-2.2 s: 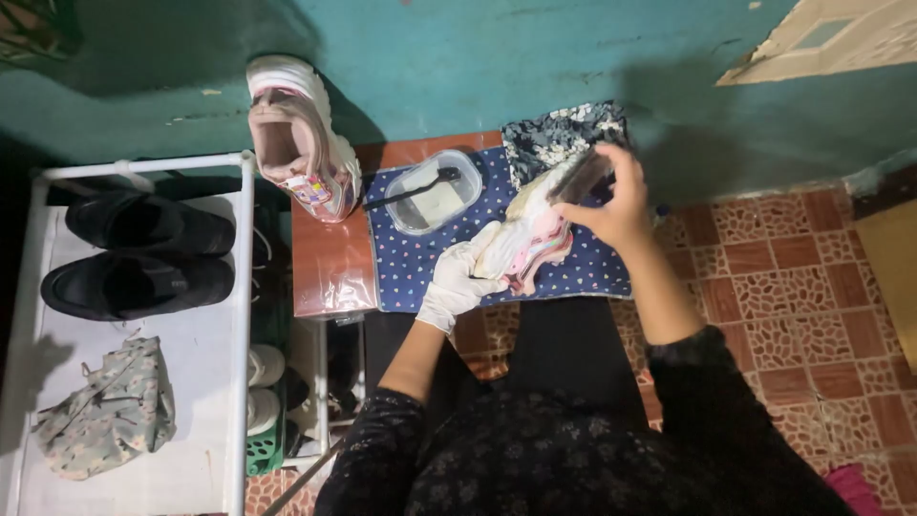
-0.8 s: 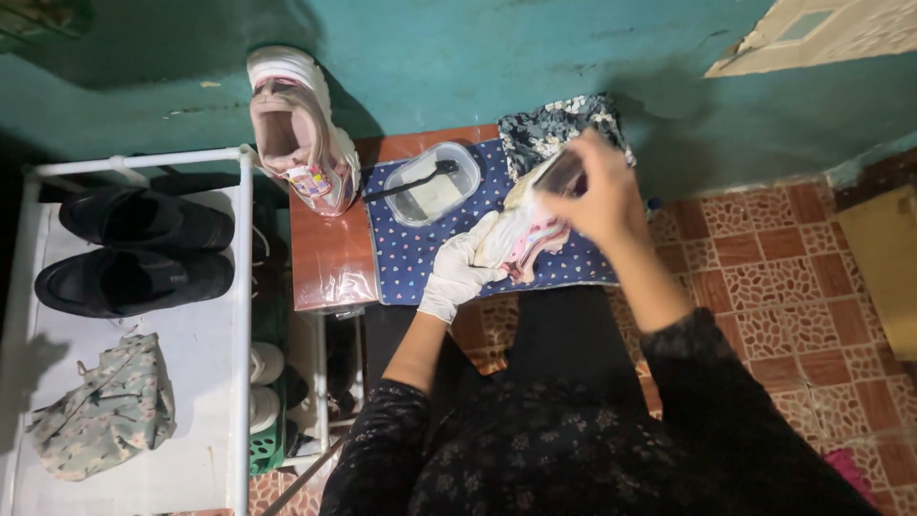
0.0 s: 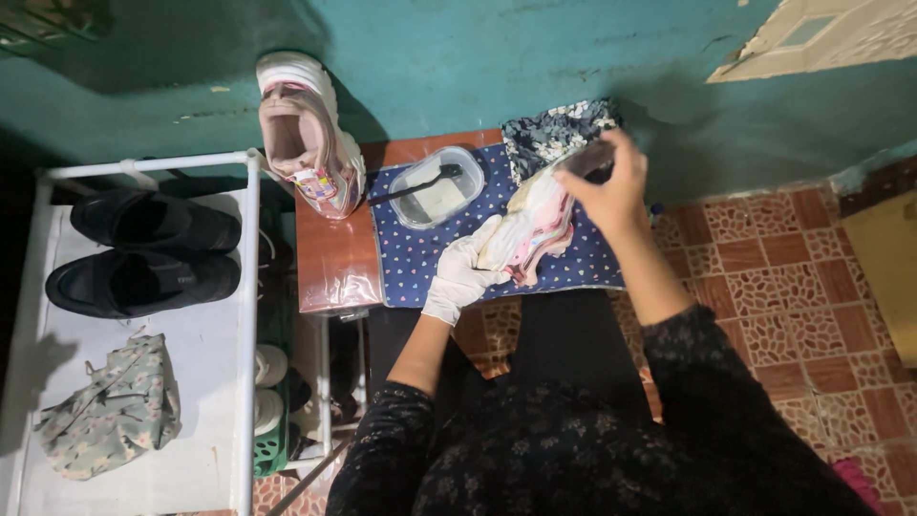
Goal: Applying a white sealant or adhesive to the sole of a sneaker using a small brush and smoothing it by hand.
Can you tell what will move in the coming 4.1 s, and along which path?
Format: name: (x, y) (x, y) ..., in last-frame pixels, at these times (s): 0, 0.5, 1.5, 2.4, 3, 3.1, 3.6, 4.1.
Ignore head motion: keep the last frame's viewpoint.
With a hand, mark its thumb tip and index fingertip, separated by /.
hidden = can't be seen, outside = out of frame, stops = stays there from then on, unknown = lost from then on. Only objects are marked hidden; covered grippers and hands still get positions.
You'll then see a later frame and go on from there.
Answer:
dark rectangular scrub brush: (587, 161) (552, 193) (568, 193) (617, 161) (561, 204) (585, 180) (550, 216) (558, 209)
right hand: (561, 183)/(603, 138) (529, 223)/(554, 162) (549, 226)/(580, 169) (581, 174)/(636, 134) (531, 225)/(564, 172) (562, 207)/(603, 150) (530, 246)/(555, 187) (533, 239)/(565, 179)

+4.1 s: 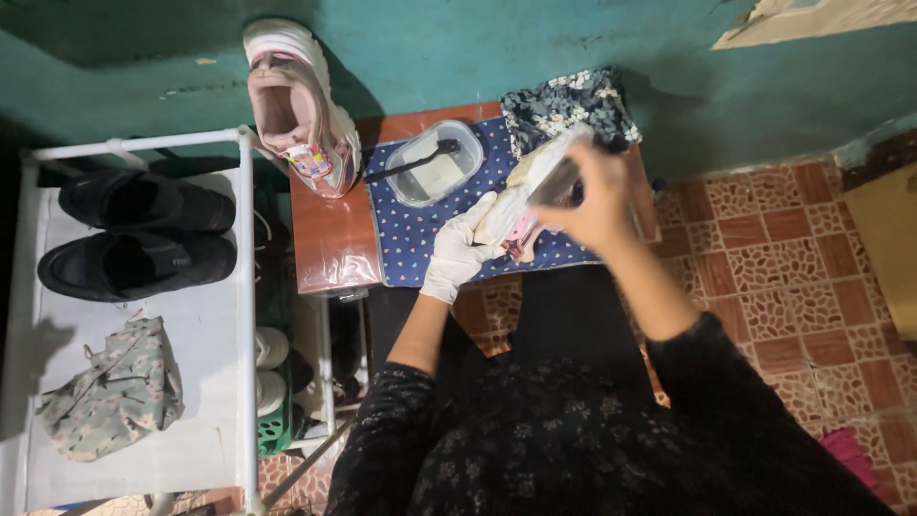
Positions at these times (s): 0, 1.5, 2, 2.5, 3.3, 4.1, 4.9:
dark rectangular scrub brush: (557, 182) (552, 222) (571, 206) (570, 207) (546, 217) (525, 203) (520, 196)
right hand: (532, 214)/(565, 151) (531, 247)/(561, 196) (545, 241)/(587, 189) (544, 233)/(583, 192) (522, 234)/(548, 195) (497, 231)/(526, 185) (492, 223)/(528, 176)

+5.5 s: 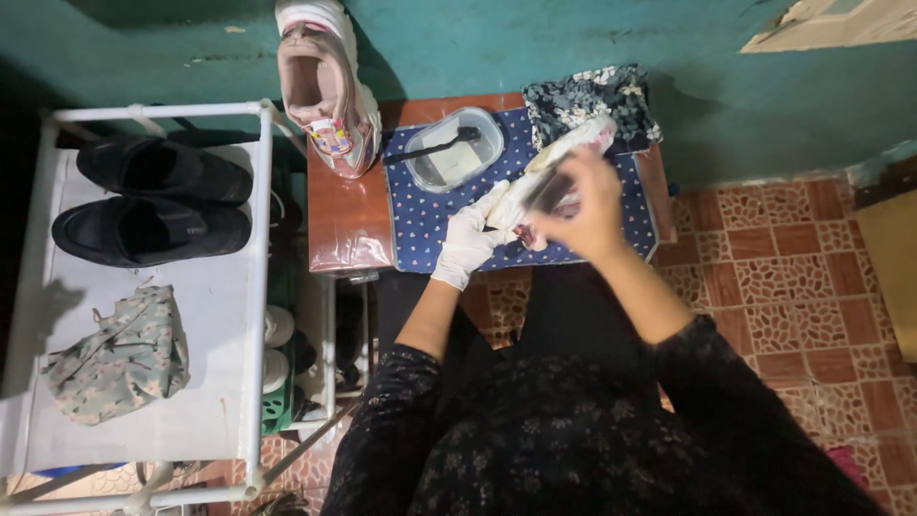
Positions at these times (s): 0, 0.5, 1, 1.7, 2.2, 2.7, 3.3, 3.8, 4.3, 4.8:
dark rectangular scrub brush: (550, 191) (519, 211) (553, 186) (539, 200) (552, 178) (525, 204) (573, 155) (578, 169) (562, 162) (567, 154)
right hand: (519, 213)/(551, 168) (501, 247)/(520, 181) (526, 213)/(561, 150) (515, 228)/(540, 166) (528, 205)/(554, 144) (502, 235)/(520, 175) (546, 177)/(580, 125) (553, 195)/(588, 136) (537, 190)/(567, 132) (539, 185)/(575, 126)

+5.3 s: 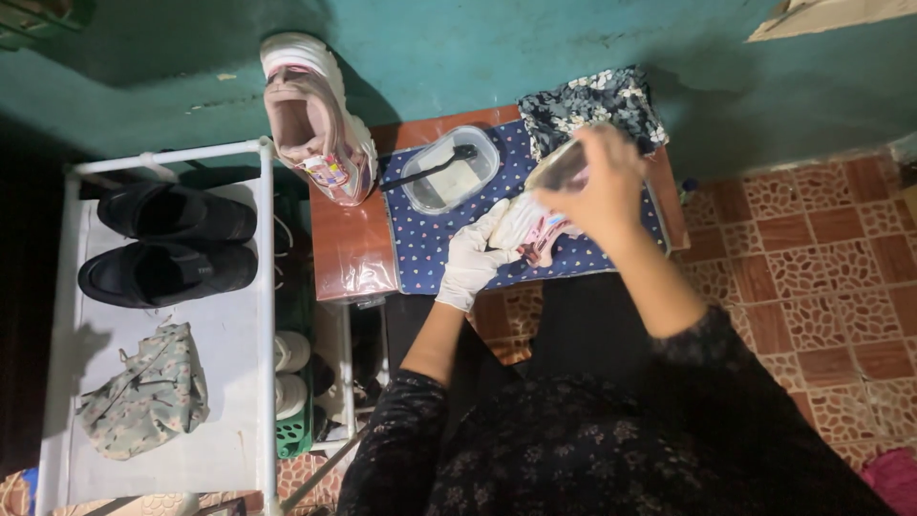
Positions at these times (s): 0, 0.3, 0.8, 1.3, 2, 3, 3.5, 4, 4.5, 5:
dark rectangular scrub brush: (559, 168) (552, 174) (562, 165) (559, 166) (544, 185) (552, 175) (556, 169) (556, 167) (558, 169) (549, 177)
right hand: (533, 187)/(571, 132) (528, 196)/(560, 139) (542, 191)/(577, 127) (535, 192)/(567, 130) (523, 216)/(543, 152) (530, 204)/(550, 132) (539, 192)/(561, 129) (541, 191)/(562, 131) (538, 196)/(562, 132) (532, 206)/(546, 142)

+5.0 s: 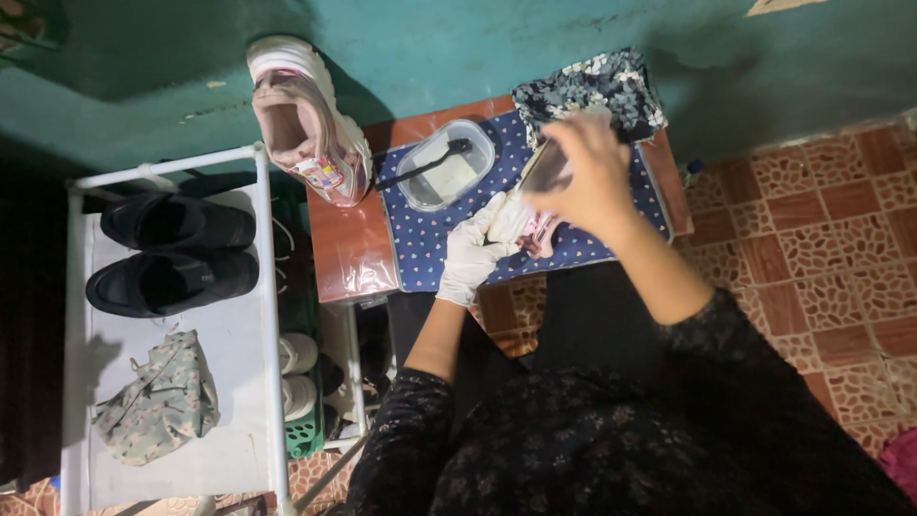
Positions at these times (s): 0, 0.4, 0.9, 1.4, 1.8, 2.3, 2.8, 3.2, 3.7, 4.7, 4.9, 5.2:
dark rectangular scrub brush: (545, 166) (549, 162) (553, 155) (543, 168) (538, 174) (597, 141) (597, 166) (580, 194) (558, 233) (581, 209) (556, 235) (555, 228)
right hand: (528, 197)/(540, 130) (534, 188)/(547, 126) (536, 180)/(556, 121) (520, 192)/(541, 126) (519, 204)/(530, 139) (576, 170)/(636, 94) (574, 198)/(615, 134) (556, 216)/(590, 161) (537, 260)/(555, 208) (552, 234)/(586, 178) (541, 270)/(555, 216) (539, 256)/(555, 210)

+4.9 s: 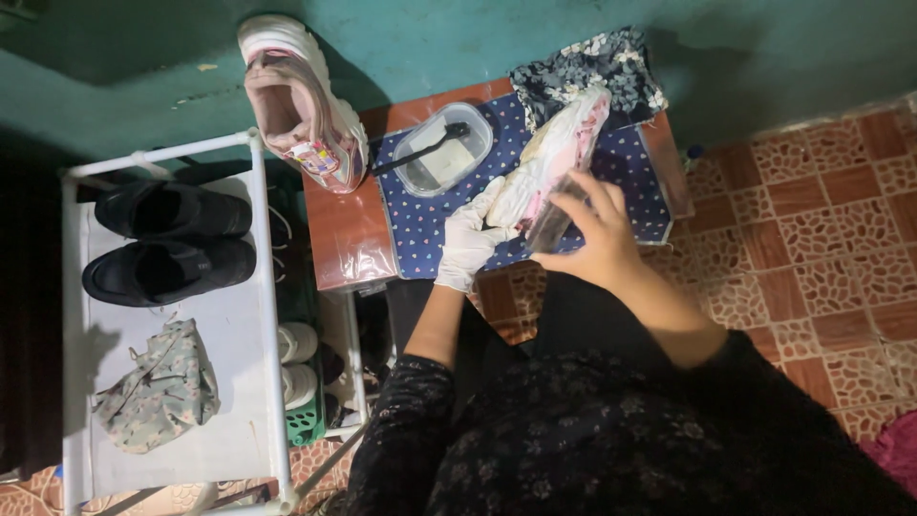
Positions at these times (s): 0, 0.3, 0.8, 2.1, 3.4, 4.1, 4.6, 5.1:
dark rectangular scrub brush: (553, 218) (552, 211) (596, 170) (554, 187) (585, 190) (593, 180) (589, 191) (624, 181)
right hand: (539, 254)/(553, 198) (536, 240)/(552, 192) (571, 196)/(613, 141) (528, 217)/(553, 163) (558, 218)/(595, 166) (570, 210)/(607, 154) (566, 212)/(605, 165) (594, 199)/(654, 151)

